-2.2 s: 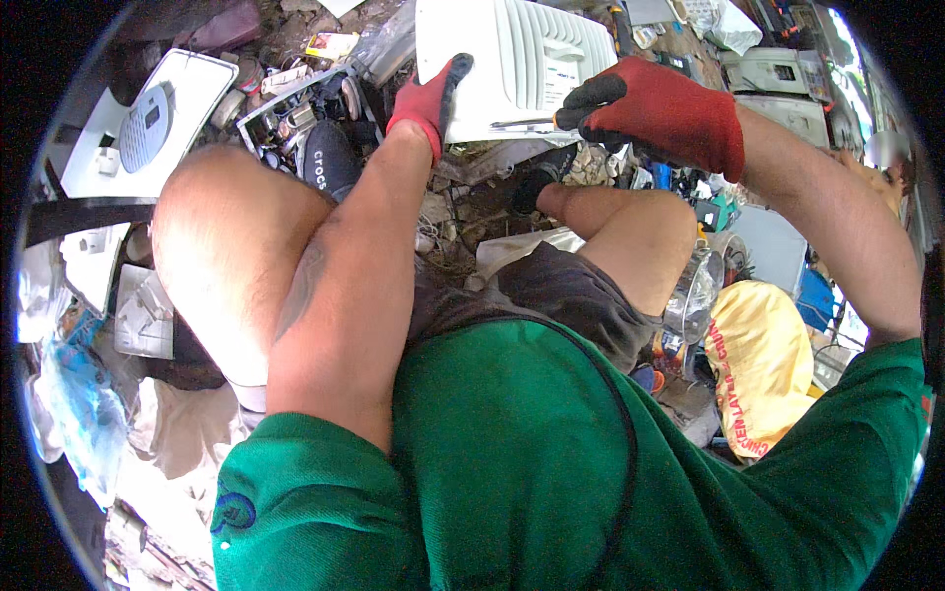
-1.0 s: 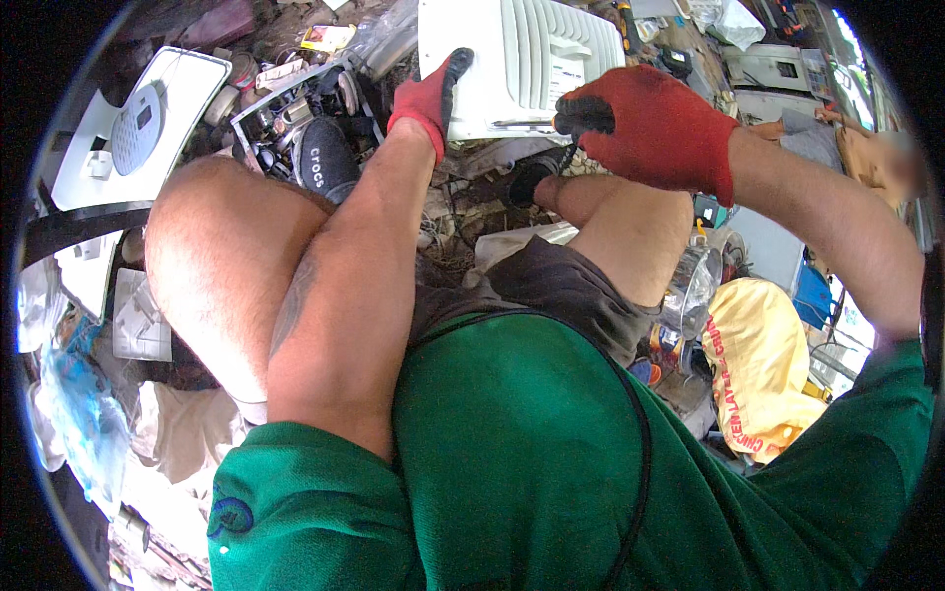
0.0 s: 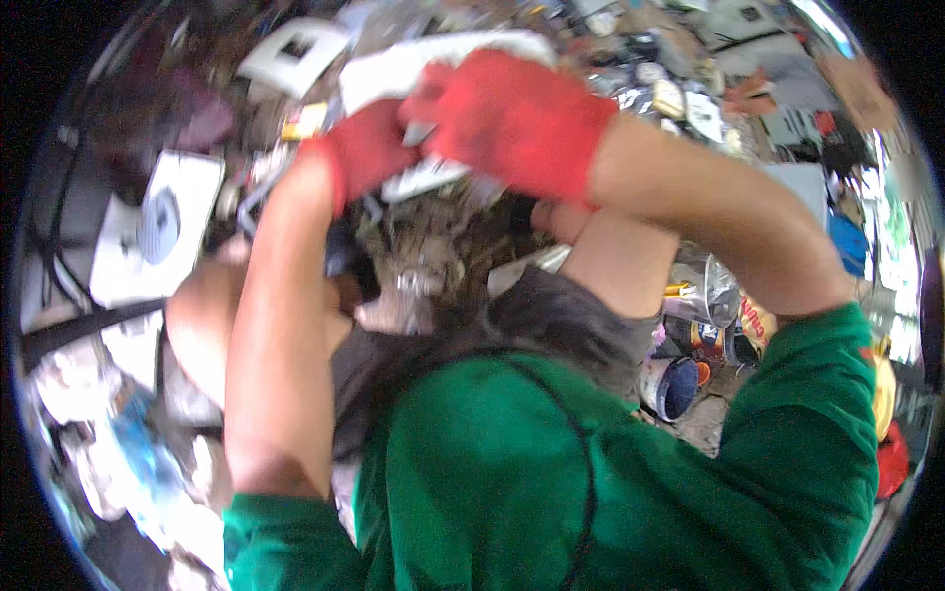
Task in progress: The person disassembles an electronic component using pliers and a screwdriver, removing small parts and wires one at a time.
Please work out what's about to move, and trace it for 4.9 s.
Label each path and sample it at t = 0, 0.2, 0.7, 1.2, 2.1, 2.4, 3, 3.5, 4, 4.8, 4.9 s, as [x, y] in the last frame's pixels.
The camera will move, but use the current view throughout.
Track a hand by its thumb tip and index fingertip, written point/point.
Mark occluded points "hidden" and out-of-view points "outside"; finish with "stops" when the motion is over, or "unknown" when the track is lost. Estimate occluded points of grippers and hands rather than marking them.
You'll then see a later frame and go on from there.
black and orange screwdriver: hidden hidden [431, 145] [439, 147] [440, 146] [457, 147] [450, 145] [456, 134] [470, 107] [482, 113] [480, 117]
left hand: [422, 154]/[421, 135] [384, 175]/[390, 141] [414, 184]/[411, 131] [410, 168]/[406, 128] [424, 169]/[410, 133] [413, 184]/[400, 140] [421, 183]/[402, 144] [391, 185]/[374, 152] [404, 176]/[392, 136] [395, 194]/[374, 165] [400, 198]/[379, 172]
right hand: [444, 148]/[433, 128] [427, 180]/[404, 159] [432, 178]/[413, 120] [442, 179]/[409, 122] [436, 175]/[408, 113] [444, 179]/[429, 106] [442, 183]/[425, 96] [432, 185]/[430, 86] [474, 140]/[468, 67] [494, 142]/[481, 70] [491, 149]/[477, 76]

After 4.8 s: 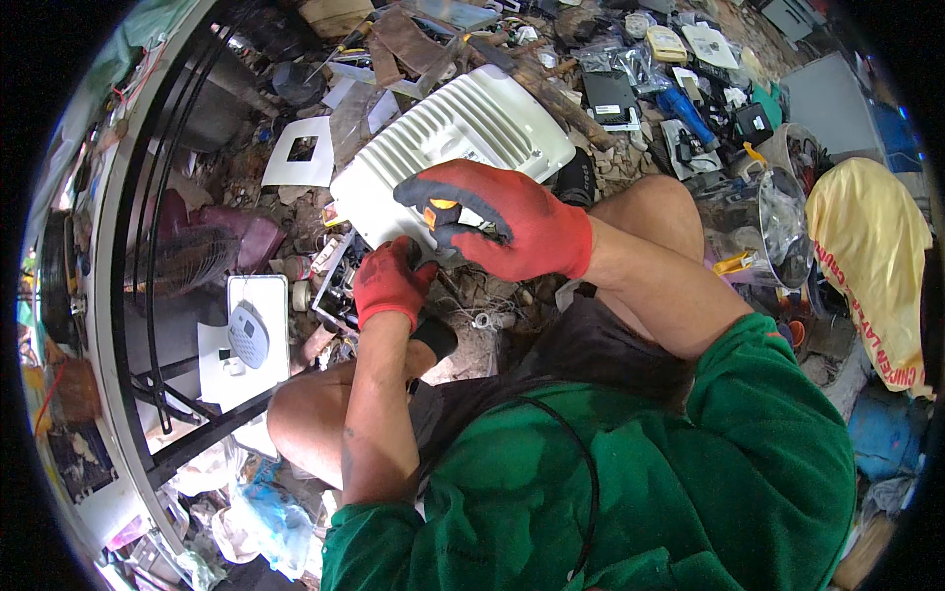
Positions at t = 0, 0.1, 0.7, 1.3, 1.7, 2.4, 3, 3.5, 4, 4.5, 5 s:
black and orange screwdriver: [437, 216] [436, 221] [438, 224] [423, 235] [402, 258] [410, 213] [430, 206] [428, 216] [414, 223] stops
left hand: [430, 267]/[405, 245] [436, 269]/[412, 249] [435, 260]/[411, 245] [423, 262]/[409, 237] [428, 264]/[423, 236] [414, 252]/[407, 215] [414, 238]/[406, 209] [428, 245]/[424, 212] [425, 248]/[426, 229] [440, 234]/[426, 202] [438, 233]/[424, 205]
right hand: [462, 234]/[415, 180] [461, 241]/[415, 188] [459, 243]/[412, 197] [450, 246]/[397, 205] [438, 270]/[381, 230] [432, 244]/[391, 183] [448, 229]/[414, 175] [452, 242]/[414, 180] [443, 246]/[409, 190] [444, 246]/[423, 206] [441, 235]/[426, 204]

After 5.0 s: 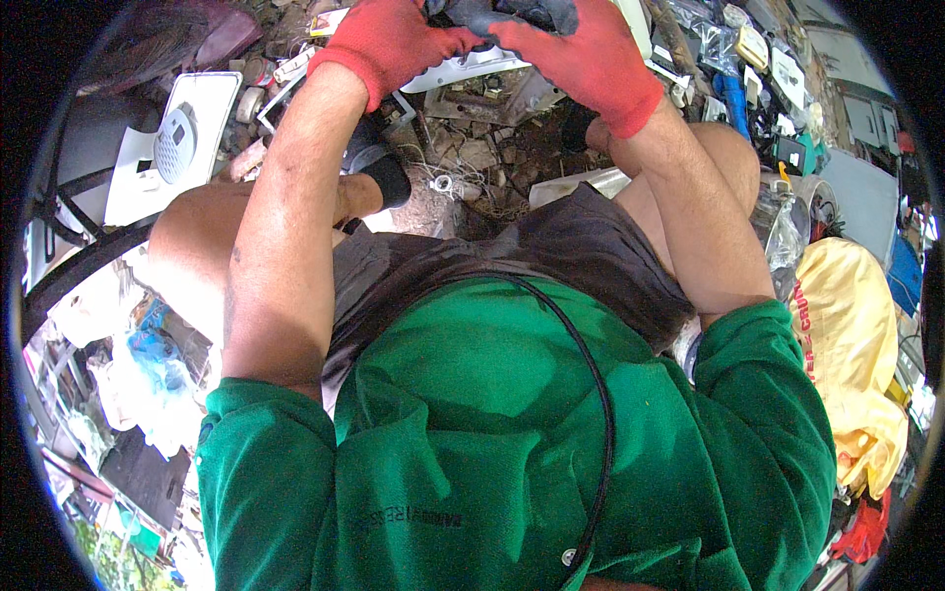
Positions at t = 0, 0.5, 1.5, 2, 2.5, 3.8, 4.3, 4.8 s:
black and orange screwdriver: [470, 12] [473, 16] outside outside [505, 23] [540, 38] hidden hidden
left hand: [477, 41]/[472, 8] [460, 50]/[461, 31] [407, 45]/[418, 29] [428, 43]/[430, 28] [416, 28]/outside [406, 43]/[401, 24] [403, 35]/[402, 9] [429, 33]/[429, 0]
right hand: [499, 30]/outside [503, 19]/outside [511, 2]/outside unknown

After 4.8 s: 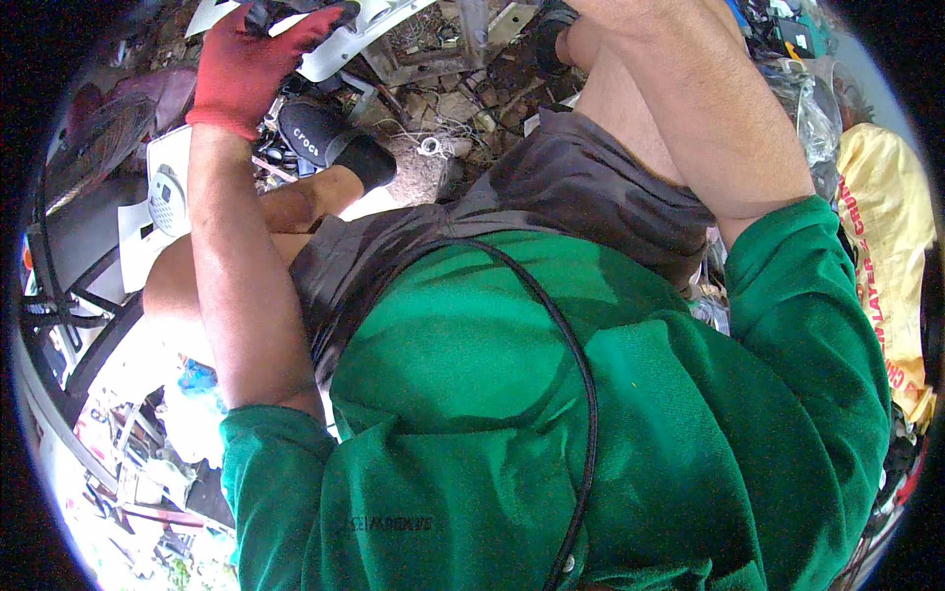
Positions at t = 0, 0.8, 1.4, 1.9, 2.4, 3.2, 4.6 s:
left hand: [312, 20]/outside [288, 46]/[274, 16] [304, 36]/[285, 25] [336, 24]/[283, 9] [377, 51]/[334, 37] [383, 38]/[341, 31] [353, 36]/[323, 22]

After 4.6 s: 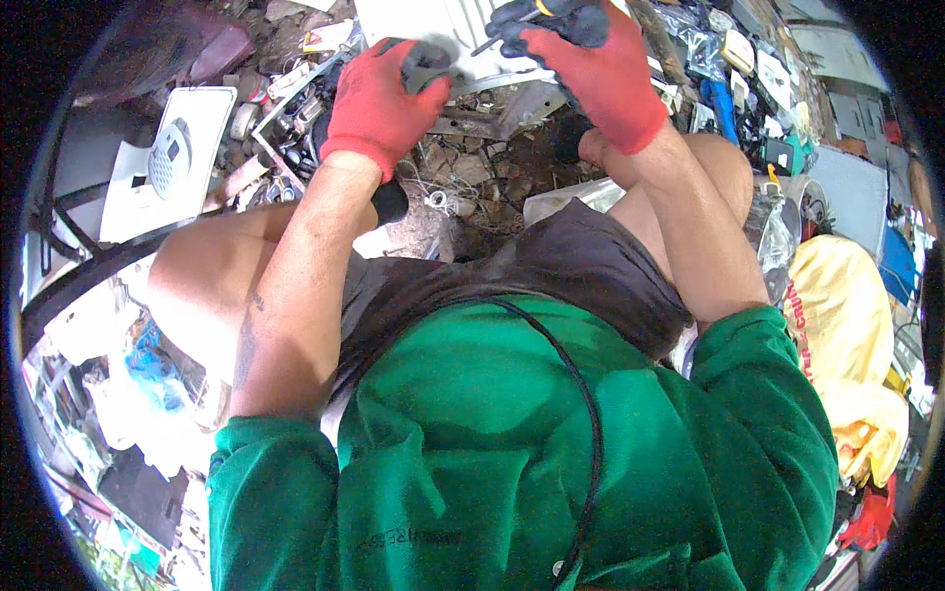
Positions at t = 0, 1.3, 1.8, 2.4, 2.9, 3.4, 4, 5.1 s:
black and orange screwdriver: [543, 12] [583, 76] [577, 48] [569, 44] [551, 22] [554, 19] [534, 27] [496, 46]
left hand: [450, 82]/[425, 54] [451, 114]/[450, 113] [495, 122]/[471, 97] [509, 119]/[482, 89] [516, 123]/[487, 89] [510, 119]/[488, 91] [427, 21]/outside [376, 40]/[410, 6]
right hand: [525, 31]/outside [512, 100]/[509, 65] [507, 77]/[511, 48] [500, 79]/[507, 42] [485, 78]/[499, 44] [483, 72]/[496, 44] [494, 70]/[490, 43] [517, 43]/outside

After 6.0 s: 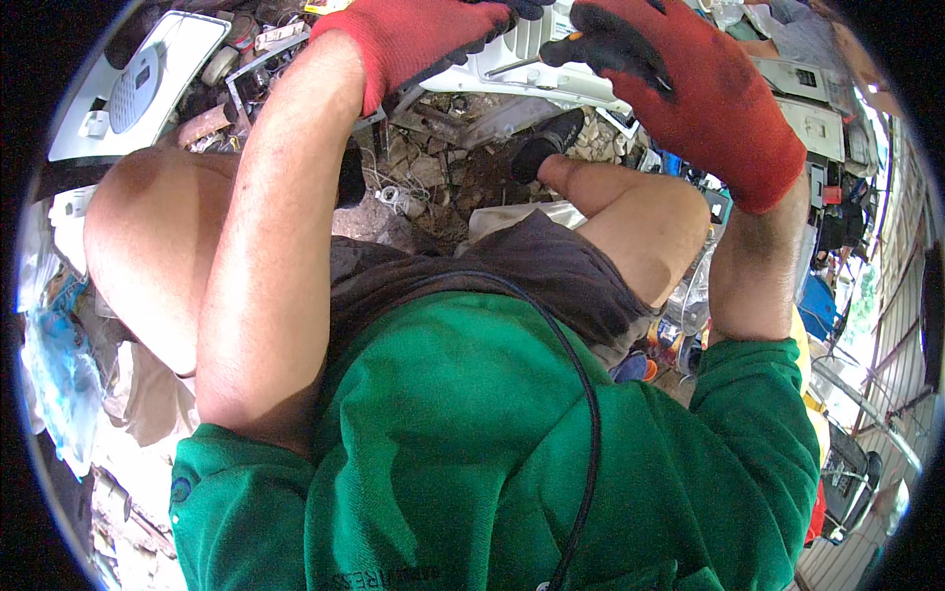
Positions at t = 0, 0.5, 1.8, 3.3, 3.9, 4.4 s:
left hand: [502, 15]/outside [523, 45]/[559, 26] [556, 62]/[559, 30] [545, 40]/[566, 34] [533, 54]/[561, 44] [541, 48]/[575, 33]
right hand: [624, 72]/[608, 7] [629, 64]/[593, 5] [628, 49]/outside [627, 52]/outside [622, 69]/outside [628, 54]/outside

